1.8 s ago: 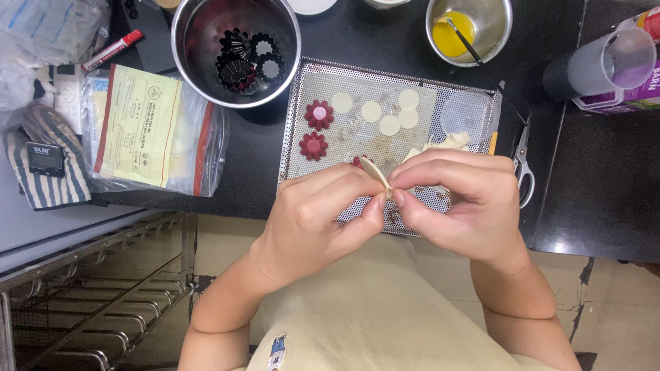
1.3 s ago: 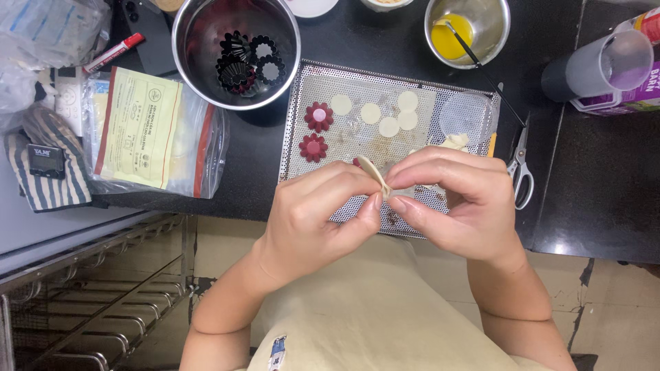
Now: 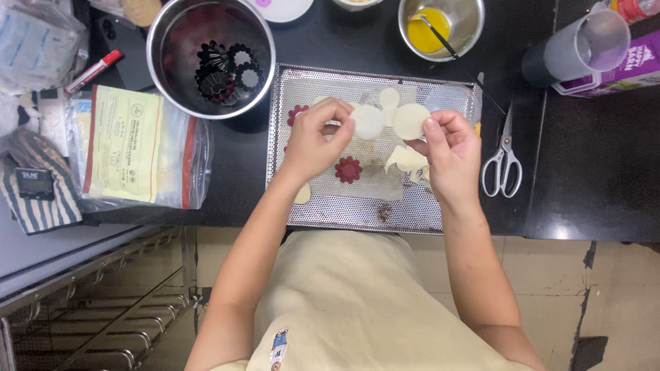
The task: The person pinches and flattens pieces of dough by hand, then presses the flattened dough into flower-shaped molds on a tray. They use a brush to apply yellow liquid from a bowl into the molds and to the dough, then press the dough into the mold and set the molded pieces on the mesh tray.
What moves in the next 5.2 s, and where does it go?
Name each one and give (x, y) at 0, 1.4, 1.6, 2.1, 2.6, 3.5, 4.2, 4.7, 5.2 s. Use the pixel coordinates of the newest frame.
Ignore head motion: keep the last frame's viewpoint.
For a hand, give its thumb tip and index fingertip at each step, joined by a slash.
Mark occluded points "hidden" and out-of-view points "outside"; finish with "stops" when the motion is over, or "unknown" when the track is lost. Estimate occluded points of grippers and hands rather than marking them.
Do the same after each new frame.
pale dough round: (411, 122) (401, 159) (402, 162) (400, 163) (398, 158) (400, 164) (395, 166) (394, 169) (394, 171)
thin whitish dough round: (367, 122) (353, 145) stops
left hand: (353, 121)/(348, 125) (392, 189)/(392, 176) (392, 192)/(394, 179) (394, 196)/(394, 182) (390, 191)/(393, 176) (391, 201)/(394, 182) (393, 204)/(389, 191) (390, 207)/(387, 193) (392, 213)/(390, 198)
right hand: (429, 120)/(423, 122) (407, 181)/(410, 172) (410, 185)/(413, 176) (411, 188)/(416, 174) (405, 185)/(412, 167) (409, 192)/(413, 177) (409, 192)/(410, 179) (410, 204)/(409, 187) (408, 201)/(408, 187)

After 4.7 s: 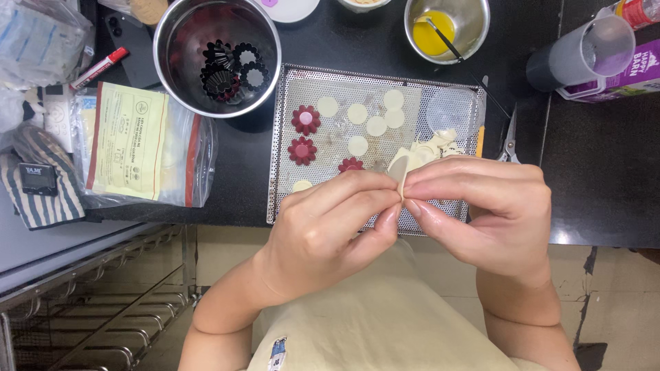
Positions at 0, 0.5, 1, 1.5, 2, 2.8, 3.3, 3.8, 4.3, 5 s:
left hand: (395, 208)/(392, 194) (397, 214)/(395, 198) (399, 212)/(396, 195) (396, 213)/(395, 191) (393, 205)/(392, 184) (387, 204)/(387, 181) stops
right hand: (414, 205)/(414, 188) (412, 202)/(413, 188) (417, 206)/(415, 191) (415, 205)/(413, 191) (409, 199)/(410, 190) (407, 192)/(407, 182) (408, 191)/(406, 180) (409, 198)/(406, 180) (410, 200)/(409, 184) (403, 212)/(404, 185)

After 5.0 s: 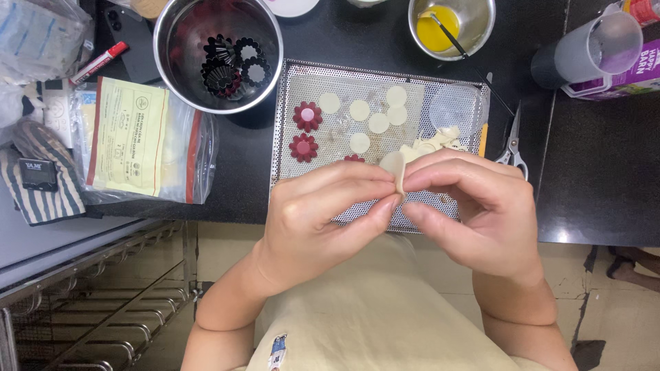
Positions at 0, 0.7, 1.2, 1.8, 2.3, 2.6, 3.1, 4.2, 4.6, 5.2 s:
pale dough round: (394, 169) (310, 174) (336, 148) (330, 145) stops
black-handled brush: (449, 35) (449, 35) (518, 72) (451, 134) (402, 152) (390, 159) (513, 74) (400, 154) (397, 157) (499, 61)
left hand: (394, 200)/(390, 183) (312, 167)/(314, 163) (339, 138)/(340, 132) (326, 137)/(321, 133) (321, 140)/(315, 137) (322, 139)/(315, 137) (328, 135)/(327, 131) (325, 143)/(318, 142) (323, 142)/(318, 142) (312, 162)/(301, 128)
right hand: (407, 211)/(407, 184) (464, 85)/(483, 79) (536, 59)/(528, 56) (465, 128)/(456, 131) (406, 153)/(402, 151) (394, 162)/(389, 160) (540, 58)/(530, 58) (404, 153)/(398, 150) (400, 155)/(395, 153) (536, 52)/(523, 48)

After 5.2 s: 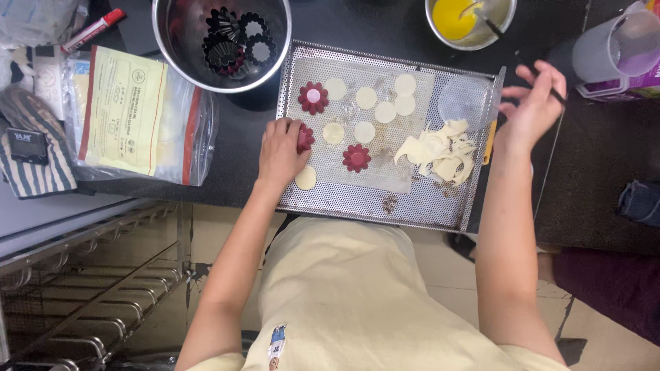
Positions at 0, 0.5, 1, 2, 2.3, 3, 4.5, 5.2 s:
pale dough round: (333, 133) (333, 133) (333, 133) (359, 159) stops
black-handled brush: (518, 55) (484, 51) stops
red fluted flower mold: (303, 138) (306, 134) (298, 137) (312, 149) (316, 146) (318, 149) hidden (323, 155)
left hand: (313, 149)/(304, 114) (330, 144)/(322, 116) (313, 130)/(318, 114) (330, 154)/(312, 125) (334, 153)/(316, 123) (334, 157)/(316, 129) (363, 152)/(351, 143) (329, 169)/(325, 132)
right hand: (555, 48)/(541, 42) (448, 83)/(462, 70) (348, 145)/(353, 127) (351, 153)/(354, 135) (352, 149)/(357, 134) (351, 146)/(356, 128) (349, 149)/(356, 143) (349, 164)/(364, 137)

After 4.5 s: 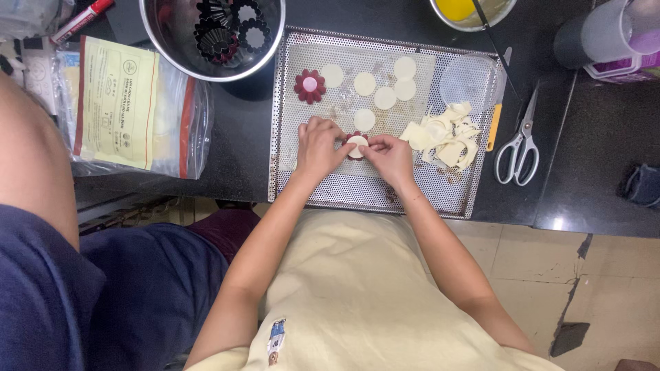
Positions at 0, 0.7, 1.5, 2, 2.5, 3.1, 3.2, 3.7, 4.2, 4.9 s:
pale dough round: (357, 146) (356, 146) (341, 148) (345, 141) (350, 137) (353, 140) (354, 141) (362, 146) (371, 149) (371, 165)
red fluted flower mold: hidden (322, 145) (320, 139) (319, 136) (362, 179) (364, 183) (363, 183) (362, 190) (373, 212) (345, 165)
red fluted flower mold: (356, 145) (355, 145) (346, 145) (351, 139) (359, 134) (359, 136) (360, 136) (364, 138) (368, 139) (386, 160)
left hand: (364, 141)/(351, 132) (329, 159)/(324, 122) (337, 132)/(338, 123) (335, 130)/(335, 111) (357, 196)/(367, 157) (358, 198)/(368, 160) (357, 199)/(368, 161) (357, 204)/(364, 167) (361, 219)/(371, 189) (364, 189)/(347, 141)
right hand: (349, 138)/(356, 132) (349, 154)/(364, 126) (337, 154)/(347, 131) (350, 135)/(344, 120) (361, 137)/(360, 120) (366, 141)/(363, 125) (367, 141)/(364, 125) (376, 149)/(371, 129) (387, 154)/(379, 135) (389, 185)/(404, 169)

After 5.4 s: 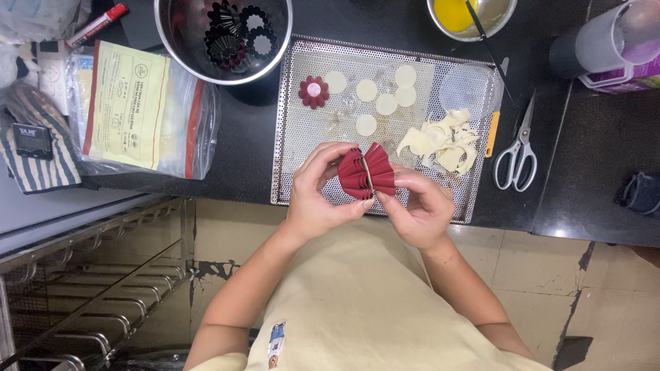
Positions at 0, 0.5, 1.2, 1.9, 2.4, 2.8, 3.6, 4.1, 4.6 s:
pale dough round: (367, 173) (366, 176) (410, 171) (419, 168) (412, 156) (400, 159) (394, 162) stops
red fluted flower mold: (353, 174) (353, 177) (325, 133) (319, 137) stops
red fluted flower mold: (379, 169) (377, 173) (402, 161) (401, 161) (392, 154) (380, 161) stops
left hand: (370, 201)/(353, 145) (371, 204)/(357, 148) (330, 148)/(320, 118) (401, 197)/(399, 184) (395, 192)/(388, 174) (393, 193)/(391, 172) (395, 193)/(384, 176) (393, 186)/(381, 172) (394, 187)/(382, 173)
right hand: (379, 193)/(390, 178) (376, 197)/(390, 183) (433, 170)/(415, 140) (432, 147)/(431, 125) (408, 183)/(425, 164) (402, 188)/(418, 170) (405, 183)/(411, 167) (404, 177)/(408, 162) (404, 177)/(411, 166)

